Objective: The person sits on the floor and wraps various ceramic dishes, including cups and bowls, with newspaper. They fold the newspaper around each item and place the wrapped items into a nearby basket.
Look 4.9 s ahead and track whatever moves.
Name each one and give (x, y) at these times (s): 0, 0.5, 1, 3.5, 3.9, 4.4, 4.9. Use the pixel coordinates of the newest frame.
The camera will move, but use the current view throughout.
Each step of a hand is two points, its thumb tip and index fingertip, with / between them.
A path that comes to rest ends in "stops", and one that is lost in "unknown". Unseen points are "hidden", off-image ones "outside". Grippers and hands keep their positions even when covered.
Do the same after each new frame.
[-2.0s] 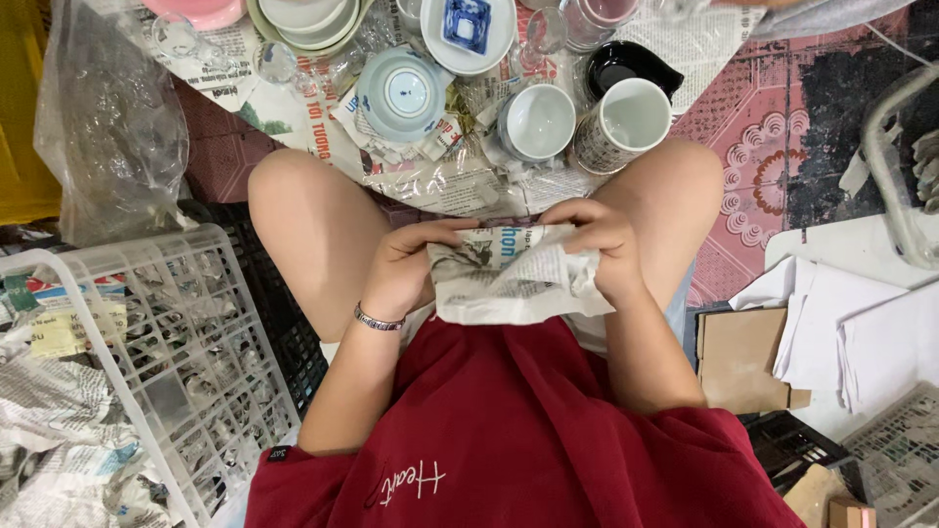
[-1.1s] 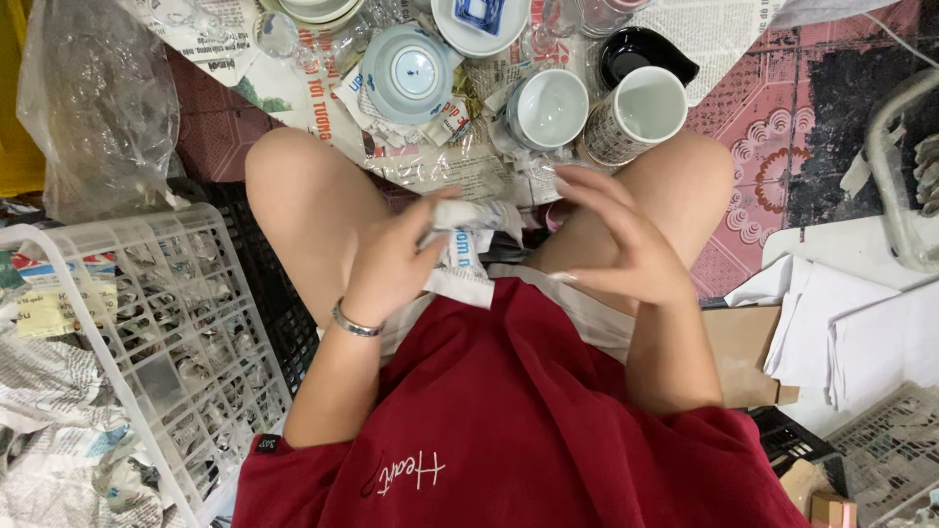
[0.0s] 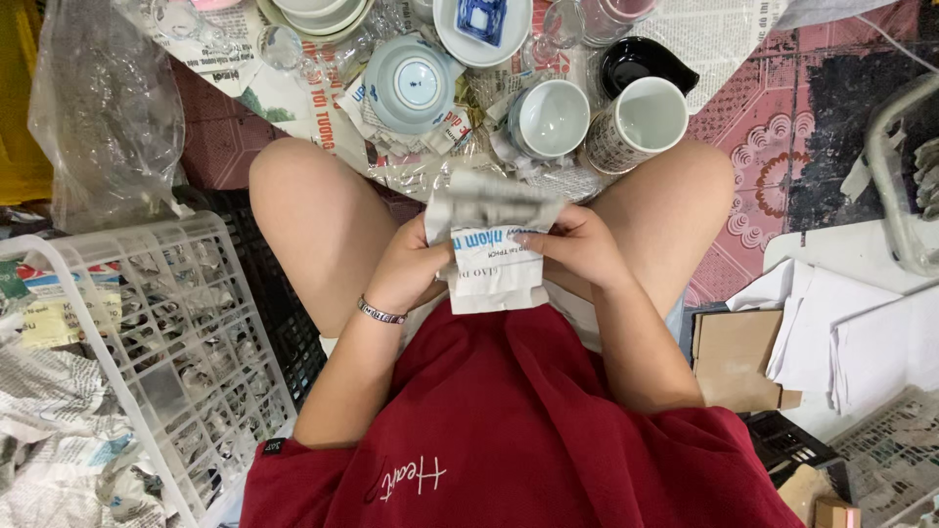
folded newspaper sheet: (491, 246) (494, 274) (436, 209) (459, 194) (509, 178) (514, 185) (510, 192)
stacked blue and white cups: (550, 119) (550, 119) (550, 119) outside outside stops
tall patterned ceramic cup: (640, 125) (640, 125) (640, 125) (640, 125) (640, 125) (635, 120) (678, 82)
left hand: (459, 250)/(474, 218) (460, 284)/(469, 223) (432, 222)/(436, 208) (455, 214)/(457, 196) (497, 193)/(497, 169) (498, 203)/(500, 187) (497, 210)/(498, 191)
right hand: (525, 240)/(519, 222) (523, 266)/(524, 270) (529, 175)/(540, 118) outside (596, 172)/(721, 88) (574, 156)/(678, 123) (609, 124)/(711, 83)

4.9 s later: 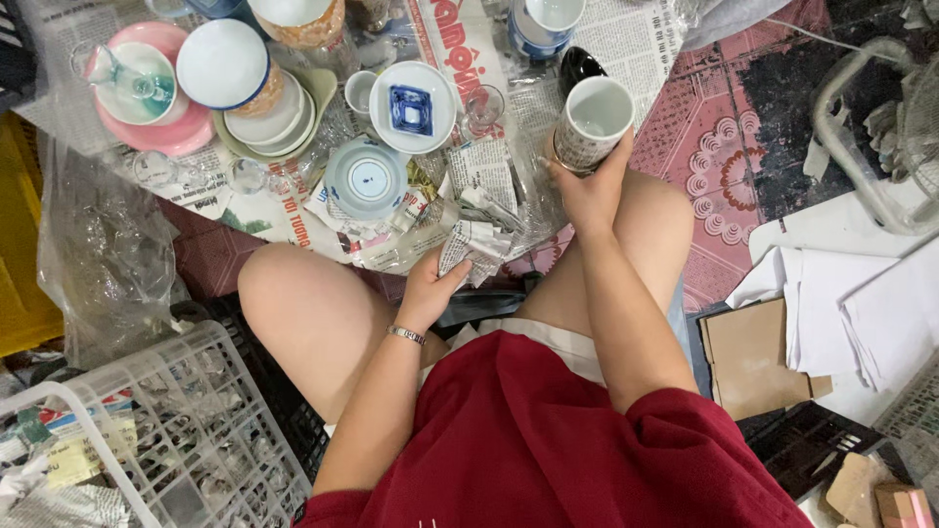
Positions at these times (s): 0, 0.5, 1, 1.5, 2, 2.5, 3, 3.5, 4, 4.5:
folded newspaper sheet: (475, 246) (478, 251) (478, 254) (478, 249) (481, 251) (478, 246) (464, 239) (456, 237) (457, 249) (459, 250)
tall patterned ceramic cup: (593, 123) (599, 107) (597, 90) (600, 122) (634, 77) (595, 58) stops
newspaper scrap: (483, 173) (483, 173) (483, 173) (483, 173) (483, 173) (483, 173) (483, 173) (482, 188) (491, 195) (509, 172)
left hand: (467, 265)/(465, 247) (469, 264)/(467, 253) (469, 267)/(466, 257) (469, 267)/(467, 247) (472, 265)/(469, 244) (469, 264)/(468, 246) (453, 250)/(457, 248) (450, 253)/(433, 231) (463, 267)/(459, 247) (461, 270)/(442, 237)
right hand: (547, 169)/(622, 116) (556, 148)/(635, 105) (551, 132)/(634, 88) (553, 164)/(627, 123) (580, 120)/(660, 77) (554, 116)/(641, 72) (503, 198)/(510, 168) (499, 221)/(504, 215) (506, 229)/(498, 215) (527, 207)/(545, 177)

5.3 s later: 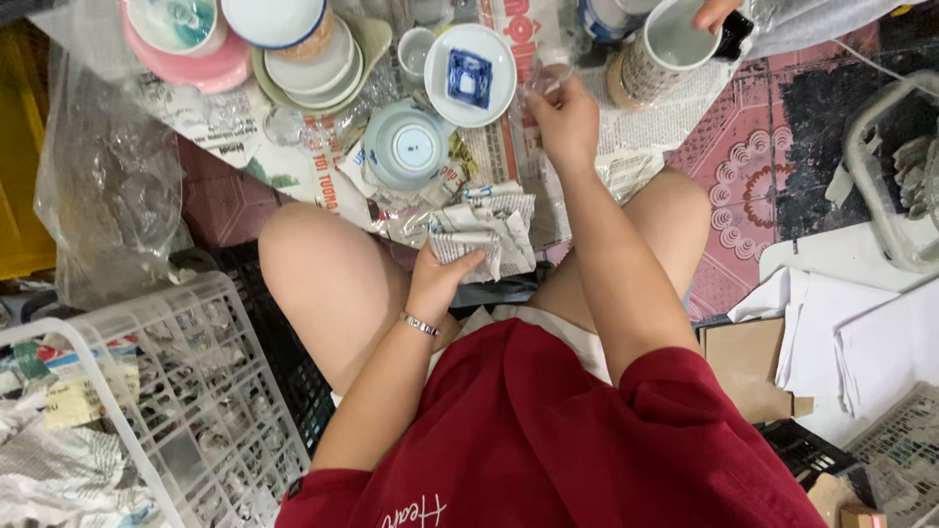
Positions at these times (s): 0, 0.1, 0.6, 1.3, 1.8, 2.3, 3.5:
newspaper scrap: (502, 210) (502, 209) (500, 214) (521, 213) (507, 209) (507, 213) (500, 221)
small clear glass: (547, 81) (558, 51) hidden hidden hidden hidden hidden
white bowl with blue square dish: (469, 75) (469, 75) (469, 75) (467, 72) (465, 80) (473, 86) outside
left hand: (479, 252)/(469, 227) (479, 252)/(469, 227) (478, 256)/(471, 234) (492, 257)/(488, 235) (484, 253)/(479, 231) (483, 257)/(480, 235) (470, 269)/(472, 240)
right hand: (527, 93)/(544, 68) (532, 59)/(552, 42) outside (486, 81)/(487, 63) (488, 80)/(485, 67) (493, 86)/(492, 72) (470, 122)/(464, 67)

